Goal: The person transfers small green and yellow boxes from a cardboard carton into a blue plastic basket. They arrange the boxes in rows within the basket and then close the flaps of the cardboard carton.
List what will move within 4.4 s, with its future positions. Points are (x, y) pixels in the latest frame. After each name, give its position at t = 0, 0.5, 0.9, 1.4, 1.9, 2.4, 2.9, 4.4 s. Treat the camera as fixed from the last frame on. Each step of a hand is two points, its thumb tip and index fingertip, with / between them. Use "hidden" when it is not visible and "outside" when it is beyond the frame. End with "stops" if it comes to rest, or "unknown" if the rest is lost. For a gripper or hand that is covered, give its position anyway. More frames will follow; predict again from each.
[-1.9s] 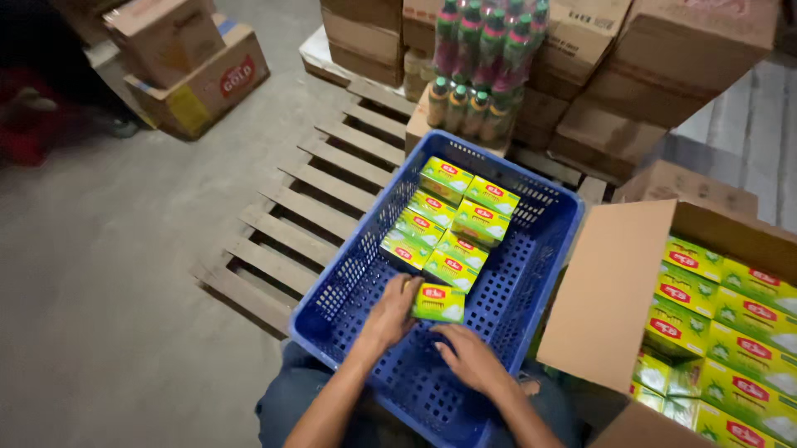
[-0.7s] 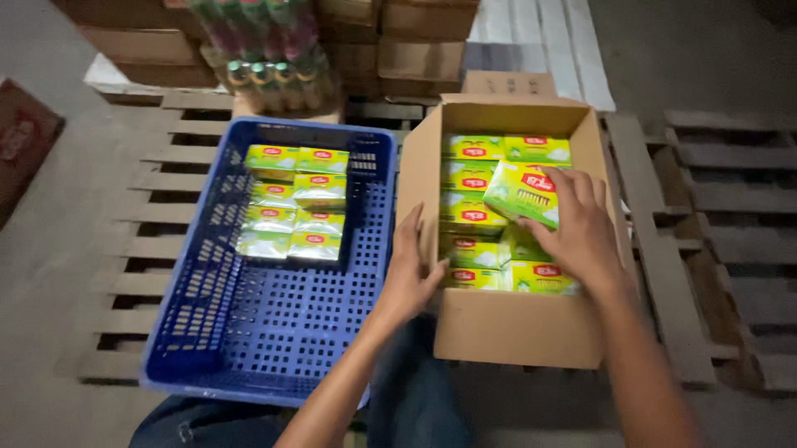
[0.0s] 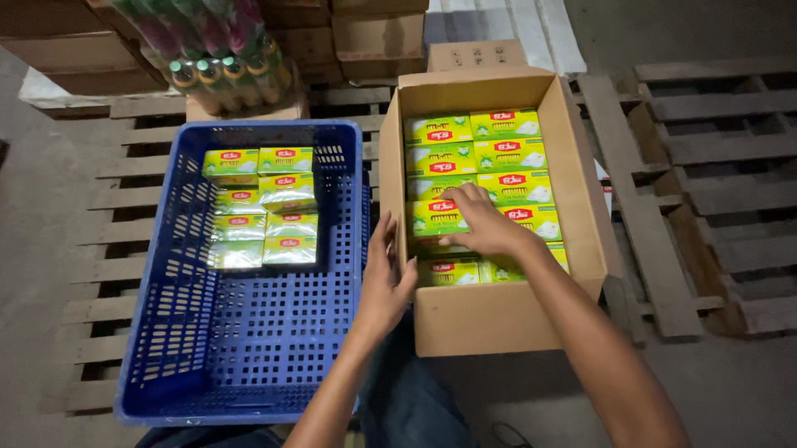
green and yellow box: (286, 189) (286, 189) (286, 189) (286, 189) (286, 189) (286, 189) (286, 189) (250, 274)
left hand: (413, 261)/(387, 210) (412, 264)/(387, 218) (448, 302)/(427, 246) (422, 318)/(407, 253) (388, 330)/(364, 289) (256, 337)/(244, 305) (268, 243)/(248, 205) (259, 308)/(226, 275)
right hand: (441, 243)/(441, 199) (444, 252)/(436, 196) (440, 257)/(434, 194) (437, 195)/(433, 163) (271, 253)/(269, 230) (291, 333)/(296, 313) (276, 345)/(272, 317) (281, 261)/(295, 275)

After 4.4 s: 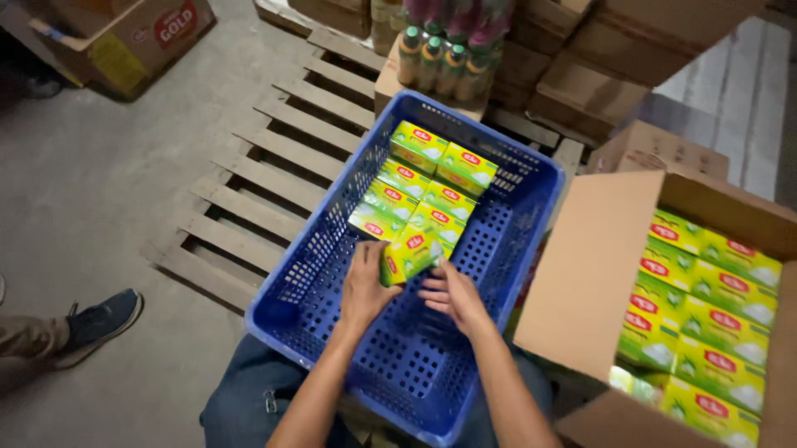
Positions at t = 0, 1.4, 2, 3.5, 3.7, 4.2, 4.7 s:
green and yellow box: (412, 255) (670, 364) (625, 365) (600, 368) (620, 373) (616, 373) (628, 377)
left hand: (398, 288)/(388, 243) (616, 365)/(626, 320) (618, 361)/(629, 319) (599, 362)/(595, 310) (603, 363)/(600, 311) (601, 364)/(598, 314) (580, 386)/(581, 329)
right hand: (441, 258)/(432, 273) (674, 398)/(674, 324) (616, 389)/(618, 326) (593, 379)/(604, 352) (620, 364)/(630, 343) (609, 369)/(624, 330) (668, 267)/(676, 243)

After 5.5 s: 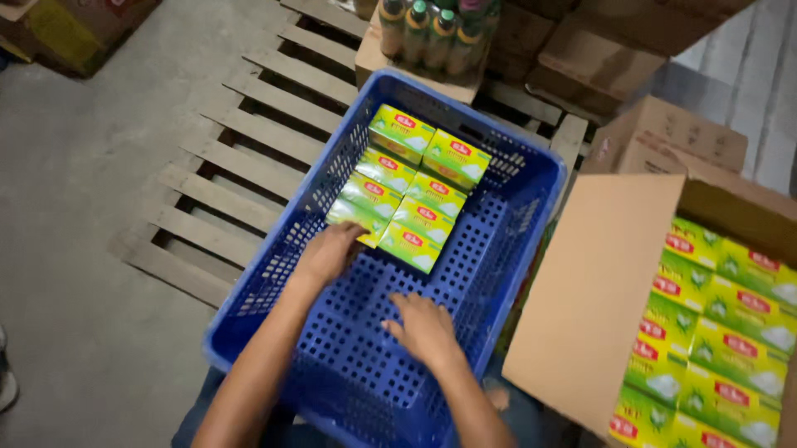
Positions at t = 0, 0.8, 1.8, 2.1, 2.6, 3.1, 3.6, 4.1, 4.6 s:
green and yellow box: (401, 129) (412, 139) (375, 245) (400, 340) (519, 438) outside (726, 377) (734, 258) (686, 209)
left hand: (361, 247)/(367, 235) (398, 125)/(402, 115) (367, 277)/(349, 231) (385, 375)/(384, 316) outside/(521, 398) outside/(615, 386) outside outside/(661, 445) outside/(646, 440)
right hand: (388, 325)/(391, 298) (386, 345)/(392, 314) (408, 319)/(415, 293) (459, 385)/(457, 346) outside/(548, 438) outside/(722, 437) (729, 438)/(793, 378) (752, 307)/outside (709, 252)/(738, 202)

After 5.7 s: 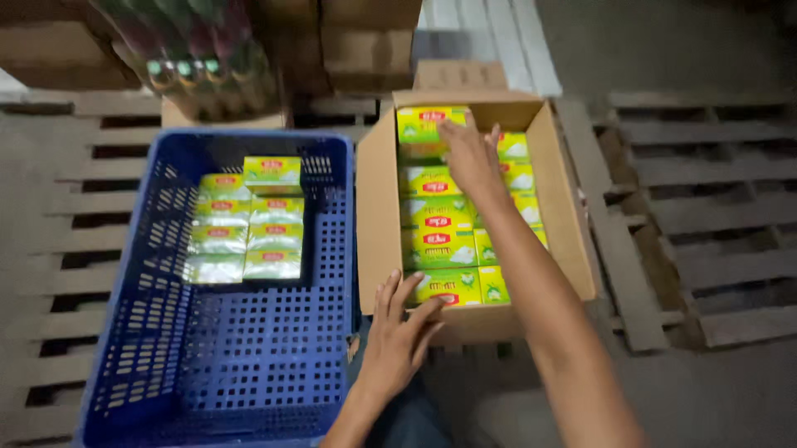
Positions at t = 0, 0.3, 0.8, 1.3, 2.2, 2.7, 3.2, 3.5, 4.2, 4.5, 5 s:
green and yellow box: (273, 172) (273, 172) (273, 172) (273, 172) (279, 172) (276, 172) (235, 206) (235, 254) (412, 274) (478, 200) (449, 163)
left hand: (437, 323)/(442, 300) (423, 373)/(417, 318) (270, 363)/(262, 331) (237, 283)/(229, 260) (260, 189)/(258, 154) (276, 193)/(257, 161) (239, 237)/(203, 204) (235, 291)/(204, 252) (387, 309)/(372, 235) (439, 281)/(412, 217) (420, 275)/(412, 228)
right hand: (452, 157)/(437, 124) (400, 166)/(387, 131) (290, 308)/(290, 287) (273, 355)/(267, 325) (305, 350)/(293, 336) (300, 346)/(303, 343) (267, 343)/(256, 311) (255, 343)/(241, 320) (426, 302)/(404, 243) (484, 232)/(475, 176) (450, 186)/(446, 140)

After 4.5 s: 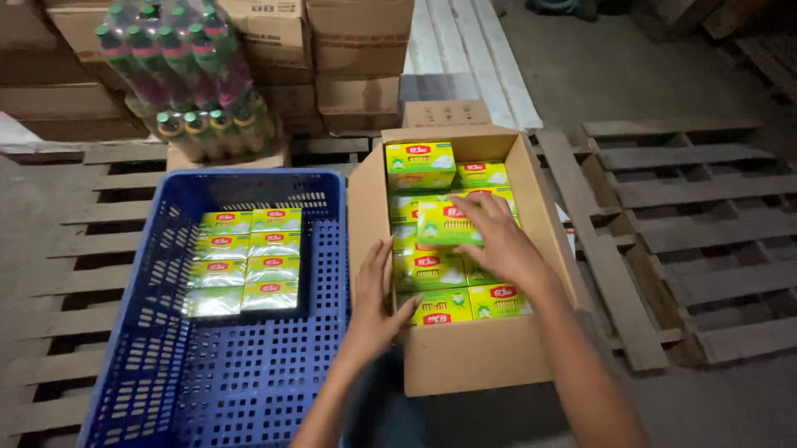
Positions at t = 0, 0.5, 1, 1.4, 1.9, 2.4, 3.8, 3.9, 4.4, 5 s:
green and yellow box: (453, 221) (427, 190) (422, 188) (421, 191) (420, 189) (430, 190) stops
green and yellow box: (213, 301) (213, 301) (213, 301) (213, 301) (213, 301) (213, 301) (233, 309) stops
left hand: (419, 297)/(392, 239) (402, 294)/(393, 249) (400, 293)/(389, 250) (399, 296)/(387, 252) (399, 293)/(384, 252) (408, 316)/(383, 275) (228, 312)/(216, 298) (229, 314)/(215, 298) (225, 306)/(218, 293) (223, 308)/(221, 296)
right hand: (462, 252)/(449, 200) (430, 211)/(424, 169) (424, 210)/(418, 170) (409, 224)/(414, 161) (405, 220)/(412, 161) (396, 217)/(389, 158) (287, 357)/(285, 334) stops

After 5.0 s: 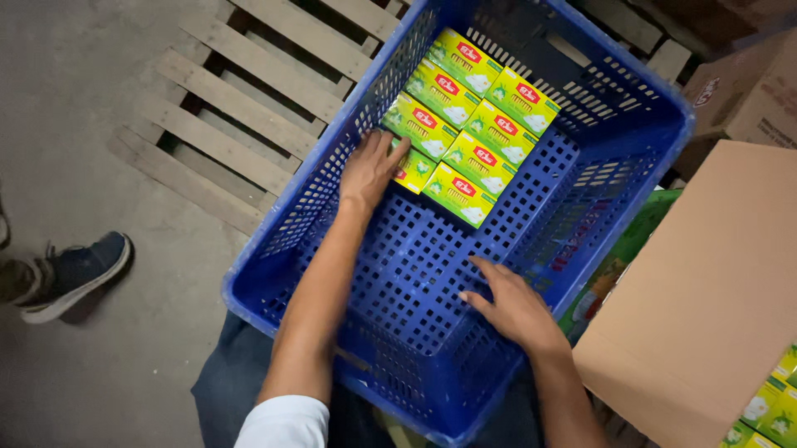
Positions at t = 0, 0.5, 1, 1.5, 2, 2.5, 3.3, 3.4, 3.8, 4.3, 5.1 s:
green and yellow box: (407, 168) (405, 179) (386, 214) (511, 379) outside outside outside outside outside outside outside
left hand: (398, 158)/(406, 144) (391, 158)/(396, 151) (365, 231)/(372, 186) (434, 325)/(446, 235) outside outside outside outside outside outside outside/(581, 384)
right hand: (468, 294)/(471, 258) (468, 294)/(472, 257) (466, 292)/(473, 259) (549, 356)/(586, 294) outside outside outside outside outside outside (583, 319)/(572, 284)

